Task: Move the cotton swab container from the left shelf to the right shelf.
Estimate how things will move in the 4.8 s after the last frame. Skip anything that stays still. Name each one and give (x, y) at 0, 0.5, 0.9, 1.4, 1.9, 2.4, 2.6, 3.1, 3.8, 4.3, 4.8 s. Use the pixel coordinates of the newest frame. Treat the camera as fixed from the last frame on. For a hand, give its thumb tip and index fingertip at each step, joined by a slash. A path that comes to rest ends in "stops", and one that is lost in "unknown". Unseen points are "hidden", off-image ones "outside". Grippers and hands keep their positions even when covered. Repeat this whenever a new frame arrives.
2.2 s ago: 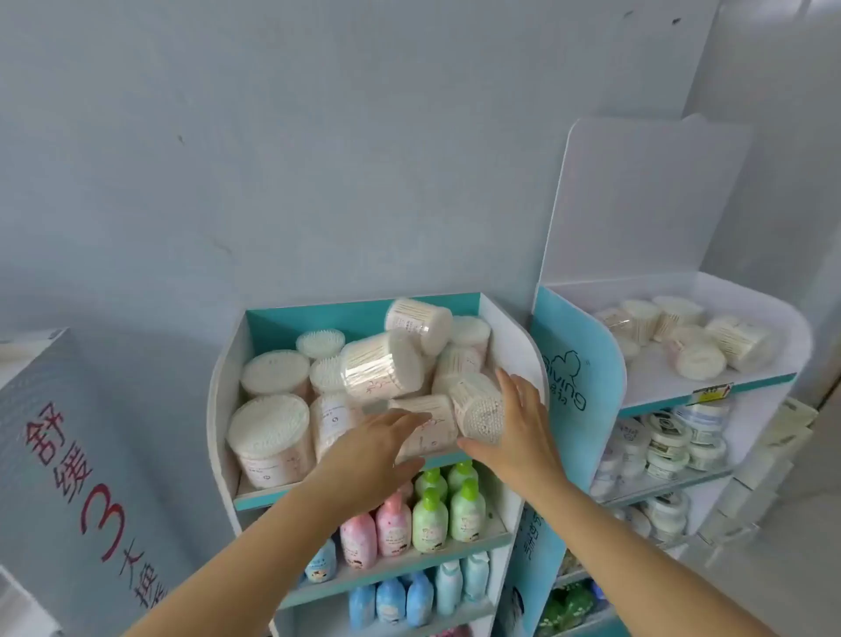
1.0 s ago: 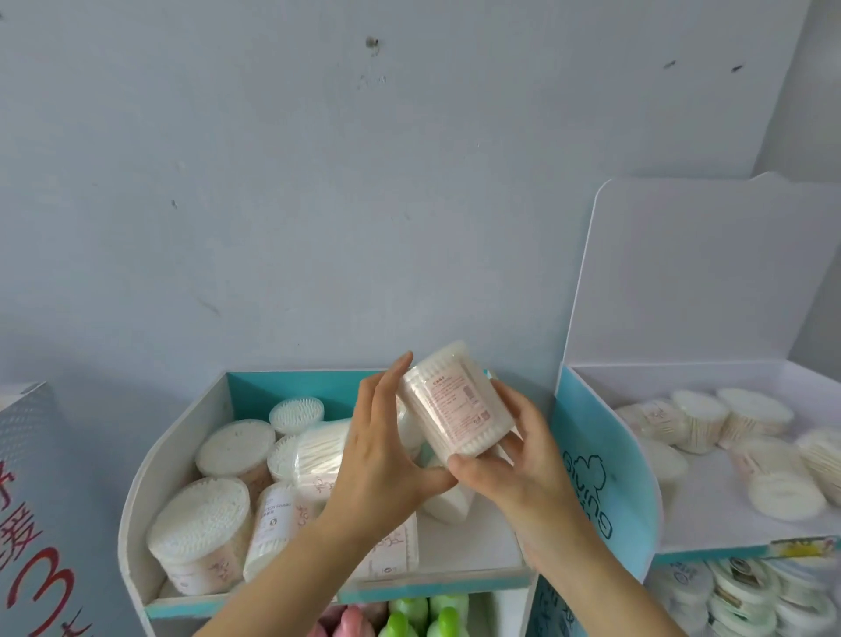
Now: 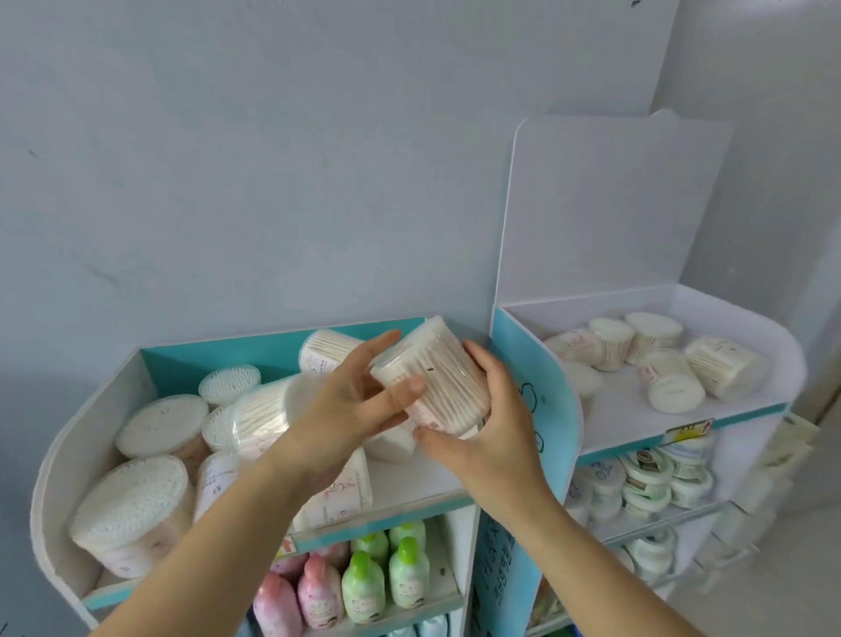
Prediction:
small clear cotton swab tub with pink label: (432, 378) (536, 418) (620, 466) outside outside (711, 391) (668, 375) (640, 379) (677, 372) stops
small clear cotton swab tub with pink label: (670, 381) (670, 381) (670, 381) (670, 381) (670, 381) (670, 381) (670, 381) (670, 381) (669, 378) (650, 385) (698, 322)
left hand: (428, 385)/(408, 335) (536, 417)/(519, 384) (620, 461)/(605, 437) (813, 495)/(768, 469) outside/(743, 454) (696, 407)/(641, 342) (627, 386)/(591, 334) (610, 400)/(571, 367) (669, 380)/(630, 328) (706, 368)/(671, 328) (754, 333)/(701, 326)
right hand: (412, 431)/(455, 341) (494, 461)/(549, 378) (571, 506)/(623, 422) (761, 543)/(787, 455) (783, 548)/(789, 454) (658, 426)/(672, 382) (635, 411)/(648, 363) (614, 415)/(618, 363) (689, 371)/(671, 316) (693, 394)/(653, 339) (732, 353)/(735, 275)

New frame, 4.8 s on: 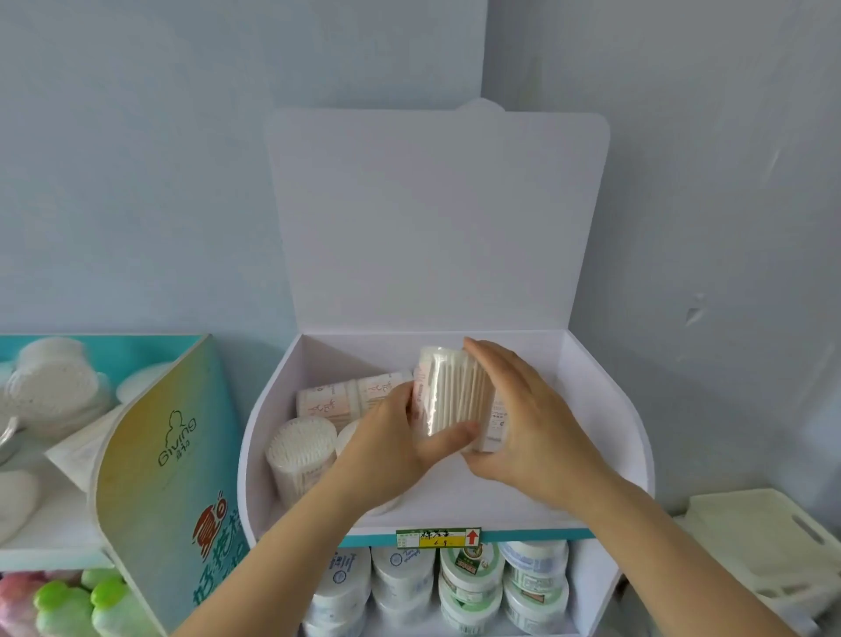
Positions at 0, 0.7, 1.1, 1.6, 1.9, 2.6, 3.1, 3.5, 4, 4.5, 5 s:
small clear cotton swab tub with pink label: (451, 394) (446, 419) (439, 467) stops
small clear cotton swab tub with pink label: (381, 391) (381, 391) (381, 391) (383, 396) (386, 400) (391, 352) (446, 385) (506, 428) (501, 454) stops
left hand: (479, 426)/(448, 401) (448, 473)/(409, 370) (351, 436)/(347, 374) (296, 397)/(285, 336) (295, 399)/(287, 345) (392, 401)/(365, 312) (450, 441)/(422, 367) (460, 472)/(448, 393) (433, 460)/(436, 416) (385, 432)/(382, 379) (263, 406)/(263, 363)
right hand: (456, 449)/(459, 336) (425, 435)/(456, 341) (412, 493)/(420, 394) (375, 403)/(379, 352) (385, 419)/(377, 378) (404, 378)/(399, 300) (450, 398)/(440, 323) (505, 428)/(492, 358) (492, 470)/(480, 397) (440, 422)/(440, 363) (320, 416)/(346, 377)

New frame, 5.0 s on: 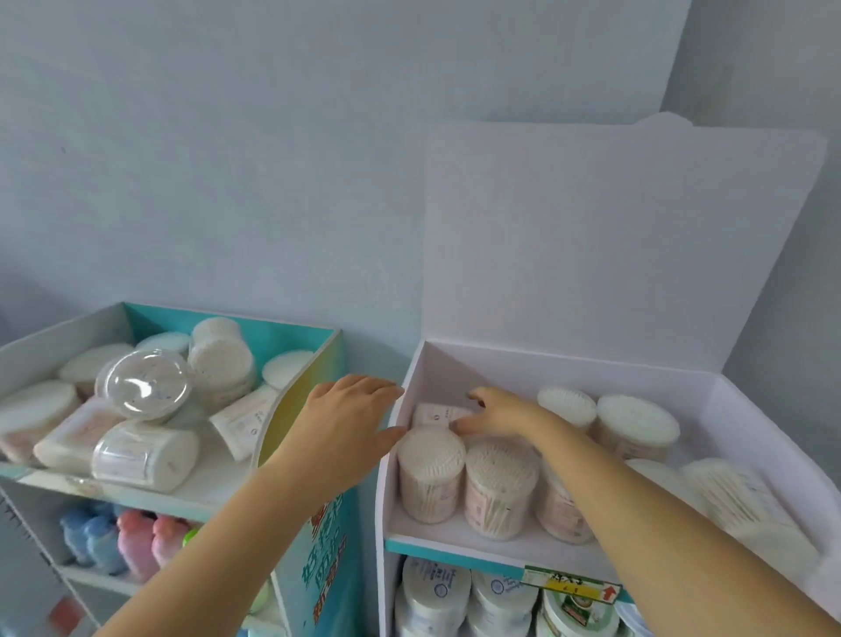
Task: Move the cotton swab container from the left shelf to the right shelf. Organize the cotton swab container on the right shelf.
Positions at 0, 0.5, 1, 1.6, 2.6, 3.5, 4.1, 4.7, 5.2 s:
small clear cotton swab tub with pale label: (442, 418) (472, 396) (488, 348) (442, 406) stops
large clear cotton swab tub with pink label: (749, 515) (749, 515) (749, 515) (749, 515) (762, 531) (669, 407) (381, 483) outside outside
left hand: (414, 414)/(411, 370) (422, 409)/(423, 363) (495, 397)/(460, 323) (414, 392)/(396, 334) (625, 485)/(631, 419) (608, 469)/(559, 331) (384, 503)/(365, 391) (36, 566)/(57, 473) outside
right hand: (446, 427)/(467, 390) (470, 406)/(484, 362) (502, 365)/(494, 299) (424, 416)/(445, 380) (765, 562)/(701, 458) (626, 462)/(614, 348) (423, 520)/(417, 359) (41, 552)/(88, 413) (66, 463)/(139, 353)

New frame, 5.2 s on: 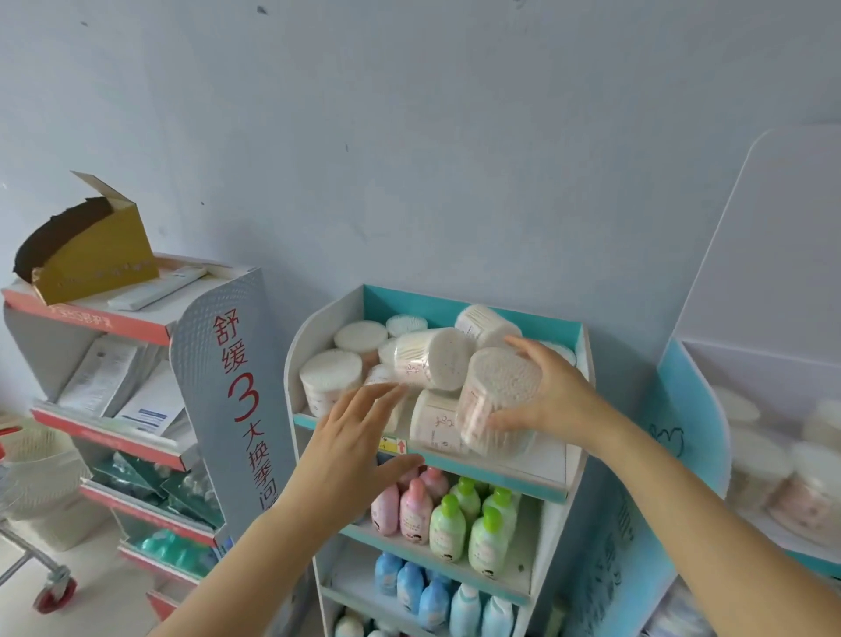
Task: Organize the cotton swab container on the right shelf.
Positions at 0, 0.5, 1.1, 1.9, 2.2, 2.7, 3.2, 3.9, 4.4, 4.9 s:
large clear cotton swab tub with pink label: (497, 401) (475, 335) (503, 367) (493, 418) (498, 421) (543, 412) (530, 430) (527, 412) (526, 437) (526, 437)
small clear cotton swab tub with pale label: (513, 398) (513, 398) (513, 398) (513, 398) (513, 398) (524, 403) (510, 409) (498, 325) (456, 330) (475, 364)
left hand: (428, 452)/(411, 371) (431, 359)/(407, 316) (442, 356)/(427, 324) (454, 402)/(461, 387) (472, 384)/(474, 377) (515, 424)/(536, 379) (502, 419)/(549, 386) (483, 358)/(494, 286) (452, 361)/(454, 292) (428, 390)/(442, 301)
right hand: (479, 423)/(499, 333) (463, 358)/(480, 278) (491, 393)/(528, 312) (472, 424)/(531, 367) (475, 422)/(539, 363) (509, 427)/(592, 358) (493, 434)/(559, 392) (487, 446)/(549, 421) (489, 328)/(523, 305) (445, 355)/(515, 318)

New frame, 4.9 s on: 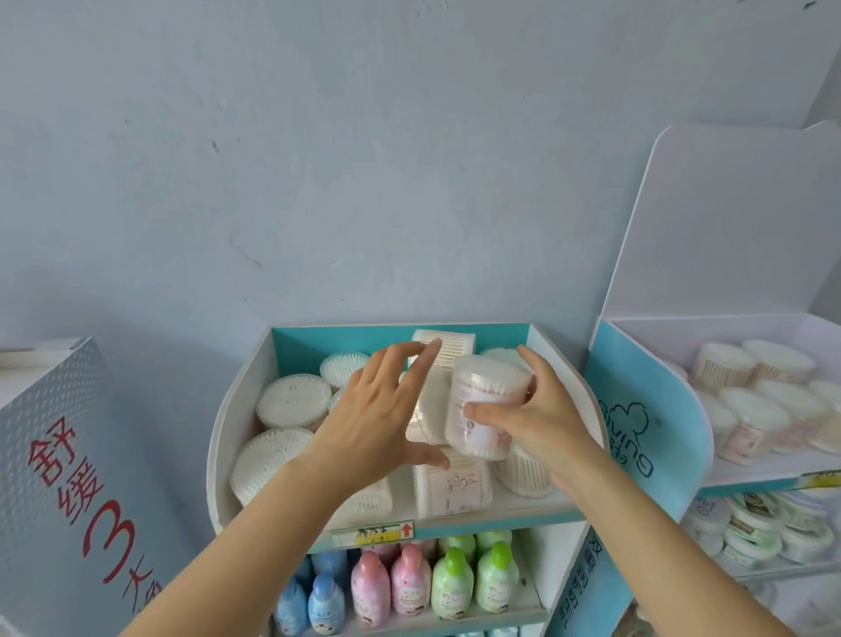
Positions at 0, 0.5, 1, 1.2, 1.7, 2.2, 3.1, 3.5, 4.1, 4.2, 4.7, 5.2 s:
small clear cotton swab tub with pale label: (485, 406) (534, 421) (524, 417) (526, 416) (579, 399) (654, 393) (660, 372) (638, 376) (677, 364) (721, 355) (799, 387) outside
small clear cotton swab tub with pale label: (453, 485) (453, 485) (453, 485) (453, 485) (453, 485) (467, 491) (525, 456) (496, 400) (568, 357) (604, 356) (759, 362) (786, 343)
large shiny cotton swab tub: (428, 410) (428, 410) (421, 405) (421, 406) (411, 460) stops
left hand: (453, 460)/(433, 342) (450, 488)/(428, 439) (441, 443)/(431, 356) (442, 440)/(431, 355) (528, 421)/(513, 340) (492, 529)/(508, 419) (541, 467)/(483, 366) (480, 394)/(464, 384) (572, 377)/(538, 367) (608, 377)/(569, 357) (753, 391)/(667, 324) (772, 376)/(692, 309)
right hand: (458, 409)/(509, 341) (507, 429)/(553, 364) (496, 427)/(542, 362) (500, 425)/(545, 363) (541, 413)/(601, 349) (617, 401)/(674, 338) (649, 387)/(664, 314) (633, 390)/(644, 320) (680, 378)/(696, 310) (724, 365)/(752, 304) (789, 387)/(834, 336) outside

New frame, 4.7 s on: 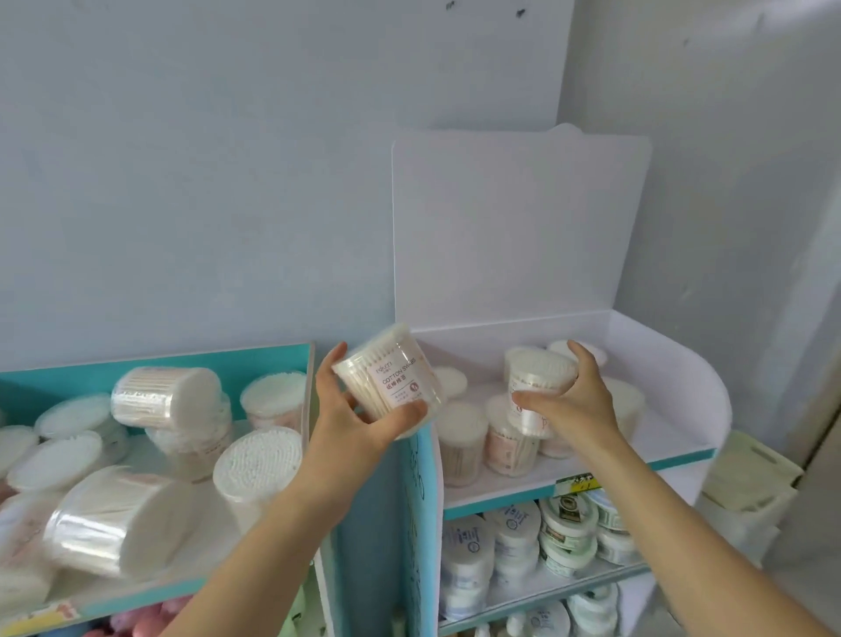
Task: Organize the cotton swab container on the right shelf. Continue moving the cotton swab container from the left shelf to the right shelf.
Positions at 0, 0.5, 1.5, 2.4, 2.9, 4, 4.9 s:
small clear cotton swab tub with pale label: (539, 391) (571, 442) (482, 376) (482, 376) (482, 376) hidden hidden
small clear cotton swab tub with pale label: (389, 378) (436, 354) (561, 380) (657, 392) (664, 398) hidden hidden
small clear cotton swab tub with pale label: (24, 545) (24, 545) (24, 545) (24, 545) (24, 545) (24, 545) (8, 539)
left hand: (422, 406)/(354, 340) (462, 387)/(400, 320) (554, 431)/(535, 326) (586, 432)/(570, 383) (434, 441)/(417, 414) outside outside/(22, 476)
right hand: (512, 393)/(564, 335) (541, 439)/(567, 376) (554, 364)/(588, 318) (626, 378)/(634, 366) (482, 376)/(478, 340) (4, 552)/(4, 475) outside/(26, 434)

